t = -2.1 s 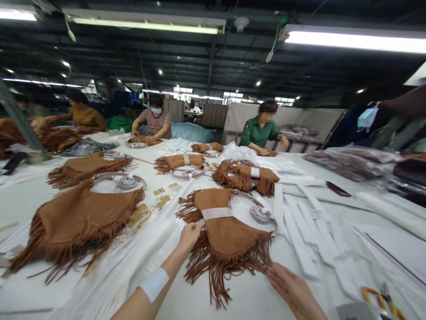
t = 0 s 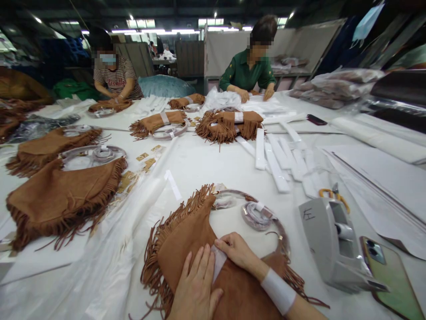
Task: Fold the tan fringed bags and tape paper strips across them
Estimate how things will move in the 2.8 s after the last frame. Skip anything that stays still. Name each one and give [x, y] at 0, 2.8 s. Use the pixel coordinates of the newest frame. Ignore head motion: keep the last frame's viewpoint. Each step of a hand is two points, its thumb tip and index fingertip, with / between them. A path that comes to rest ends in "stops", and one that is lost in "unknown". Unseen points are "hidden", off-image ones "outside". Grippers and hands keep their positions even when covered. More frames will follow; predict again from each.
tan fringed bag with paper band: [210, 267] [246, 296]
left hand: [216, 284]/[214, 254] [168, 197]/[171, 191]
right hand: [214, 241]/[227, 253] [284, 310]/[270, 288]

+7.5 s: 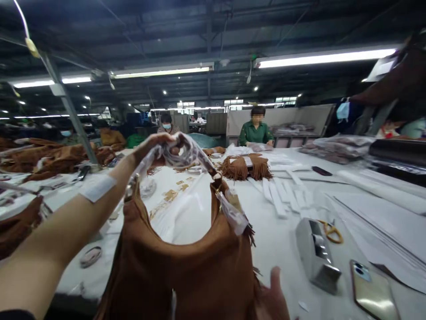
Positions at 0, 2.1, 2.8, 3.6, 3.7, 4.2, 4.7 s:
tan fringed bag: [183, 271] [227, 244] [221, 236] [220, 223] [220, 225] [221, 219] [219, 219]
left hand: [175, 140]/[182, 148] [187, 212]/[188, 204] [207, 251]/[210, 244] [209, 227]/[206, 228] [208, 229]/[206, 229] [211, 224]/[209, 223] [220, 260]/[225, 252]
right hand: [246, 254]/[237, 249] [254, 248]/[258, 248] [253, 241]/[254, 244] [262, 256]/[262, 251] [254, 260]/[252, 254] [232, 260]/[221, 252] [231, 259]/[223, 255]

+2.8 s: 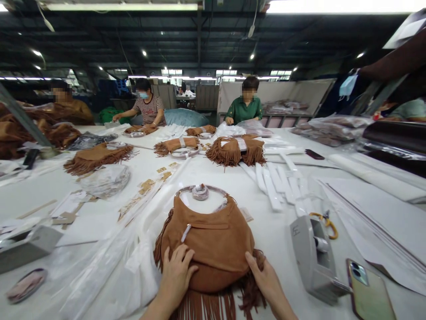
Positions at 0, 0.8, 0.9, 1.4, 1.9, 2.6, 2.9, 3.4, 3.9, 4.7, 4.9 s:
tan fringed bag: [208, 244] [207, 229] [207, 231] [208, 221] stops
left hand: [190, 262]/[194, 252] [193, 233]/[189, 234] [192, 233]/[189, 235] [196, 227]/[193, 225] [206, 275]/[212, 265] [200, 266]/[211, 261] [205, 266]/[202, 262] [200, 264]/[200, 260] [185, 273]/[197, 264] [204, 286]/[214, 269] [205, 277]/[207, 281]
right hand: [248, 252]/[247, 250] [259, 274]/[258, 262] [249, 279]/[245, 268] [221, 271]/[208, 260] [220, 270]/[210, 263] [227, 269]/[216, 262] [222, 266]/[222, 266] [222, 263]/[221, 259] [242, 261]/[234, 262] [212, 276]/[207, 279] [216, 277]/[216, 284]

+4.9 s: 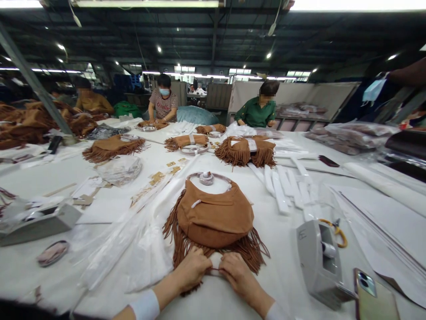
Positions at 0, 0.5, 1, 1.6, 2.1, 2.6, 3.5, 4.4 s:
white paper strip: hidden hidden hidden hidden hidden [154, 233] [204, 265] outside
left hand: [209, 267]/[211, 270] [199, 264]/[201, 269] [204, 280]/[198, 277] [198, 260]/[203, 249] unknown
right hand: [220, 268]/[219, 274] [229, 268]/[229, 272] [256, 272]/[248, 272] [236, 249]/[236, 246] unknown

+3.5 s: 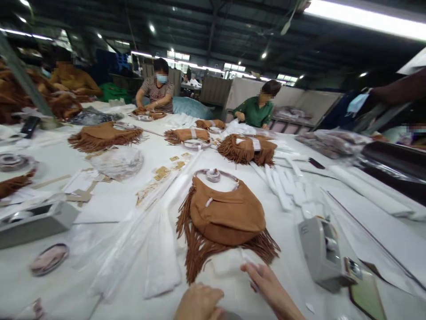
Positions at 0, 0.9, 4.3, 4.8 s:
white paper strip: [230, 267] outside [220, 191] [226, 193]
right hand: [245, 259]/[242, 270] [276, 306]/[269, 284] unknown

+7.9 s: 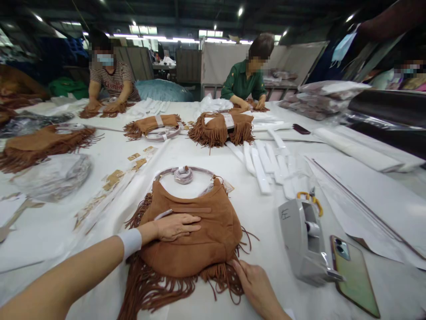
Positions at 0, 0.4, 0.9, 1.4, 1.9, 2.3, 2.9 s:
left hand: [187, 234]/[202, 229] [205, 267]/[208, 226] [206, 250]/[199, 239] [169, 247]/[167, 243] [167, 297]/[167, 279] [153, 319]/outside [193, 312]/[183, 299]
right hand: [235, 262]/[235, 278] [234, 258]/[235, 272] [227, 256]/[230, 236] [222, 239]/[221, 244] [205, 240]/[208, 235] [205, 237]/[208, 233] [205, 233]/[210, 231]

